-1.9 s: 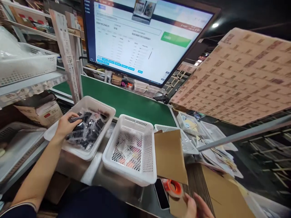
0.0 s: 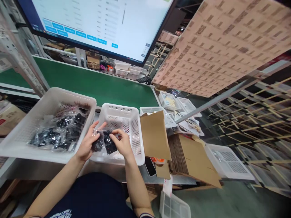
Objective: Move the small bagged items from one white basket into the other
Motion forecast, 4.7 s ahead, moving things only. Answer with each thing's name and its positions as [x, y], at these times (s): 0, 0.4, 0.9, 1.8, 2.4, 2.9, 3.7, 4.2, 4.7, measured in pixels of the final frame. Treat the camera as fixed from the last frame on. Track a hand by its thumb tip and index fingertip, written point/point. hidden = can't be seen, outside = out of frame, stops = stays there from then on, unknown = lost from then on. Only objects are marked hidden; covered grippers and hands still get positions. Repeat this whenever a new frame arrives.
bunch of bagged black parts: [104, 142] [128, 130] [115, 137] [115, 137] hidden hidden hidden hidden hidden
bunch of bagged black parts: hidden hidden [74, 125] [65, 118] [59, 121] [59, 124] [82, 134] [93, 138] [119, 129]
left hand: [101, 132]/[100, 122] [71, 122]/[57, 112] [74, 130]/[76, 122] [63, 118]/[55, 119] [61, 122]/[52, 124] [59, 125]/[52, 127] [79, 133]/[77, 129] [92, 137]/[93, 128] [78, 129]/[74, 114]
right hand: [109, 133]/[110, 134] [134, 126]/[136, 126] [129, 133]/[138, 126] [74, 130]/[77, 127] [92, 133]/[100, 121] [109, 129]/[116, 119] [98, 127]/[97, 128] [97, 139]/[94, 127] [131, 135]/[140, 125]

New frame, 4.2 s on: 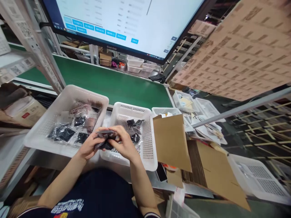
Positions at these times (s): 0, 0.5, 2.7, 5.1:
bunch of bagged black parts: [106, 139] [132, 132] hidden hidden
left hand: [106, 138]/[106, 129] [91, 127]/[87, 112] [85, 134]/[88, 127] [97, 114]/[94, 107]
right hand: [111, 141]/[108, 128] [145, 140]/[155, 129] [85, 128]/[91, 121] [137, 142]/[148, 131]

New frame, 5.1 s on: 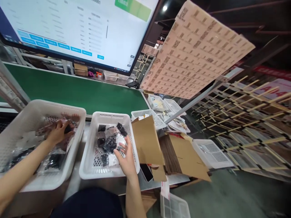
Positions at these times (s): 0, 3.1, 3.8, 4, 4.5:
bunch of bagged black parts: hidden [58, 157] [66, 153] [68, 150] [73, 145]
left hand: [73, 128]/[69, 121] [63, 141]/[64, 146] [69, 142]/[76, 136] [68, 137]/[80, 136] [65, 134]/[80, 137]
right hand: [116, 149]/[126, 136] [76, 148]/[86, 128] [97, 140]/[113, 121] [69, 162]/[70, 147] [73, 155]/[71, 147]

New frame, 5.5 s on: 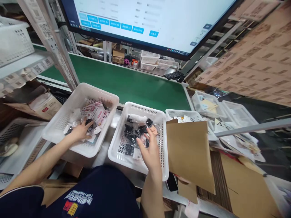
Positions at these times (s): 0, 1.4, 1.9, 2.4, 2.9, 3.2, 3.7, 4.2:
bunch of bagged black and white parts: [86, 128] [100, 135] [109, 134] [110, 132] [111, 130] [129, 139] [138, 142] hidden
bunch of bagged white parts: hidden hidden hidden hidden [74, 123] [74, 123] [76, 126] [66, 123]
left hand: [92, 136]/[93, 124] [104, 126]/[104, 119] unknown
right hand: [138, 137]/[146, 128] [131, 128]/[139, 117] [119, 131]/[116, 126] [122, 143]/[130, 124] [142, 140]/[157, 129] [130, 141]/[140, 127] [140, 140]/[156, 127] [135, 143]/[138, 132]

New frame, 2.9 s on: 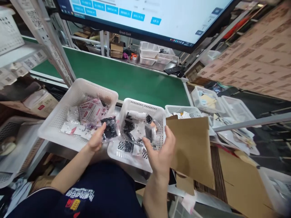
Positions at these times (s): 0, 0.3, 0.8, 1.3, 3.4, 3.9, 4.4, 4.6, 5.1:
bunch of bagged black and white parts: [110, 128] [129, 137] [138, 140] hidden hidden hidden hidden hidden hidden
bunch of bagged white parts: [73, 121] [73, 121] [74, 125] [63, 122] [103, 125] [116, 129] [144, 135] hidden hidden
left hand: [108, 122]/[116, 120] [112, 131]/[118, 117] [79, 128]/[78, 120] [64, 128]/[64, 114] [98, 120]/[102, 120] [115, 130]/[114, 124] [94, 123]/[94, 124] [93, 135]/[90, 133] [98, 130]/[98, 123]
right hand: [142, 138]/[157, 126] [129, 139]/[140, 124] [140, 138]/[156, 124] [135, 141]/[138, 129] [108, 140]/[105, 137] [118, 139]/[121, 123] [143, 139]/[152, 129] [151, 139]/[163, 130] [142, 143]/[148, 132]

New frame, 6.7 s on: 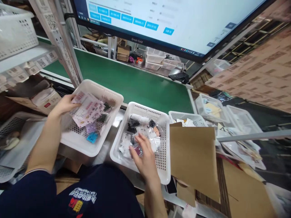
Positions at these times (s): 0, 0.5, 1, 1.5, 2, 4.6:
pink printed leaflets: [87, 109] [60, 108] [60, 108] [59, 108] [61, 108] [50, 108]
left hand: [81, 105]/[80, 101] [58, 111]/[54, 112] [59, 112]/[51, 115] [59, 112]/[51, 114] [60, 112]/[56, 114] [50, 114]/[40, 105]
right hand: [132, 146]/[133, 136] [101, 120]/[99, 115] [100, 121]/[99, 116] [100, 123]/[100, 119] [117, 126]/[122, 115] unknown

